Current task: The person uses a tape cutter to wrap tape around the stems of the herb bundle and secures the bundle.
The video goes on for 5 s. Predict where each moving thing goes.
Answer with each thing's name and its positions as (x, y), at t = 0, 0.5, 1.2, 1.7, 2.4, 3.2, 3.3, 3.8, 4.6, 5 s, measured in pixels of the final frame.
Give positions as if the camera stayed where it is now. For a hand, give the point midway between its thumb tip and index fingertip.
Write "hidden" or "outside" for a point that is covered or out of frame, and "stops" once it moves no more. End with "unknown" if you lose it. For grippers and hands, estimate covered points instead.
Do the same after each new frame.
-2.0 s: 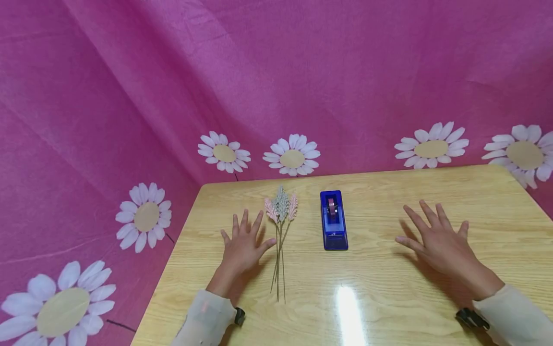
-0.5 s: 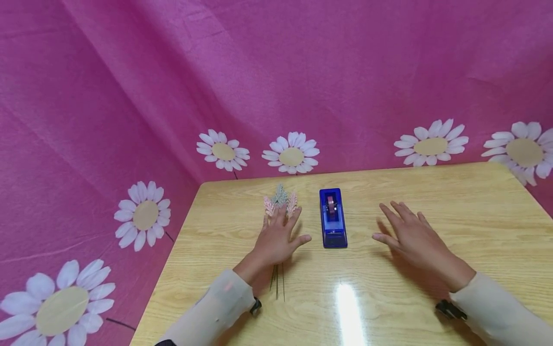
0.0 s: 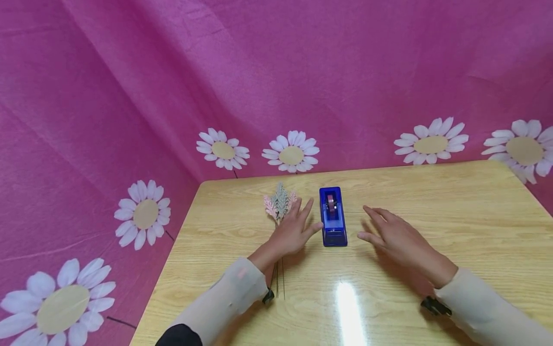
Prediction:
strip of clear tape: hidden hidden hidden hidden (331, 216) (332, 221) (333, 223) (334, 230) (334, 238) (334, 242)
right hand: (361, 217) (344, 217) (335, 218) (333, 221) (332, 220) (332, 227) (333, 227) (334, 237) (336, 248) (335, 252)

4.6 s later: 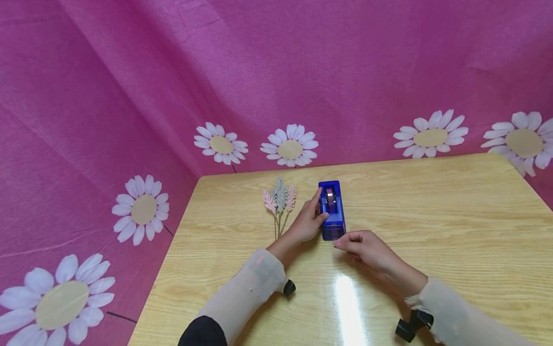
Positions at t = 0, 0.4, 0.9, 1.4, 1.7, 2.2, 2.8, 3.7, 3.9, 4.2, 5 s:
strip of clear tape: (334, 233) (333, 236) (334, 240) (334, 243) (334, 243) (334, 246) (333, 237) stops
right hand: (336, 242) (335, 246) (334, 255) (335, 260) (335, 262) (334, 270) (341, 255) (341, 204) (339, 200) stops

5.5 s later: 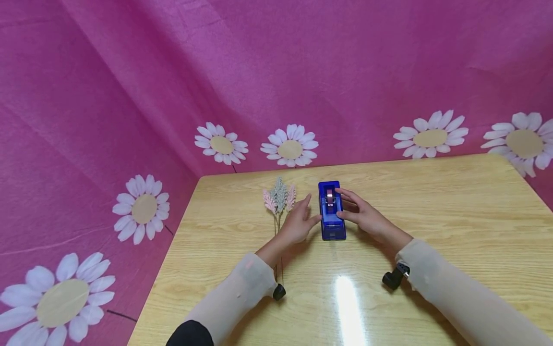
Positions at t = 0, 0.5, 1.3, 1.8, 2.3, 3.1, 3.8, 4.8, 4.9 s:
left hand: (317, 202) (299, 209) (283, 224) (285, 230) (280, 227) (277, 220) (274, 219) stops

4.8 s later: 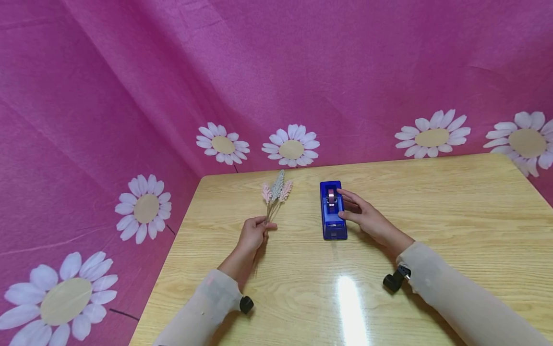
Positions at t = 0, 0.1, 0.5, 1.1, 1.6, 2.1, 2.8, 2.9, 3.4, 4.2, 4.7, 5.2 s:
pink and green herb bundle: (273, 206) (272, 206) (273, 205) (275, 203) (286, 199) (302, 200) (319, 225) (320, 228) (324, 249) (331, 260) (332, 267) (332, 269)
left hand: (272, 218) (271, 218) (268, 218) (268, 218) (276, 217) (284, 220) (291, 235) (291, 237) (291, 246) (299, 253) (300, 257) (300, 260)

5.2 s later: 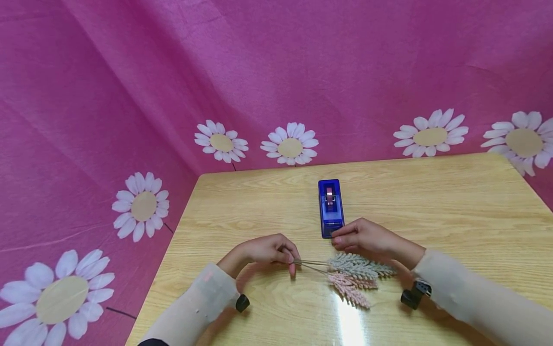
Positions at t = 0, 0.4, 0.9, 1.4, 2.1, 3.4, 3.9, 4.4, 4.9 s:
pink and green herb bundle: (331, 267) (333, 268) (340, 262) (379, 232) (378, 232) (366, 230) (366, 230) (368, 227) (367, 222)
left hand: (299, 259) (301, 258) (309, 253) (326, 242) (329, 239) (329, 233) stops
right hand: (334, 235) (332, 237) (331, 231) (329, 230) (331, 237) (333, 248) (333, 237) (335, 231) (333, 232)

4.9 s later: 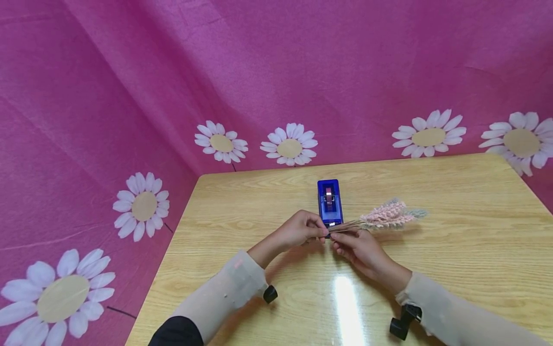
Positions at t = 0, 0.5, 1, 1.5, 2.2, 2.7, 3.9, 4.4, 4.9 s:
pink and green herb bundle: (365, 222) (365, 223) (367, 223) (367, 225) (366, 224) (360, 221) (360, 232) (363, 233) (365, 231)
right hand: (332, 231) (334, 226) (337, 221) (340, 223) (341, 223) (335, 232) (340, 183) (337, 183) (335, 186)

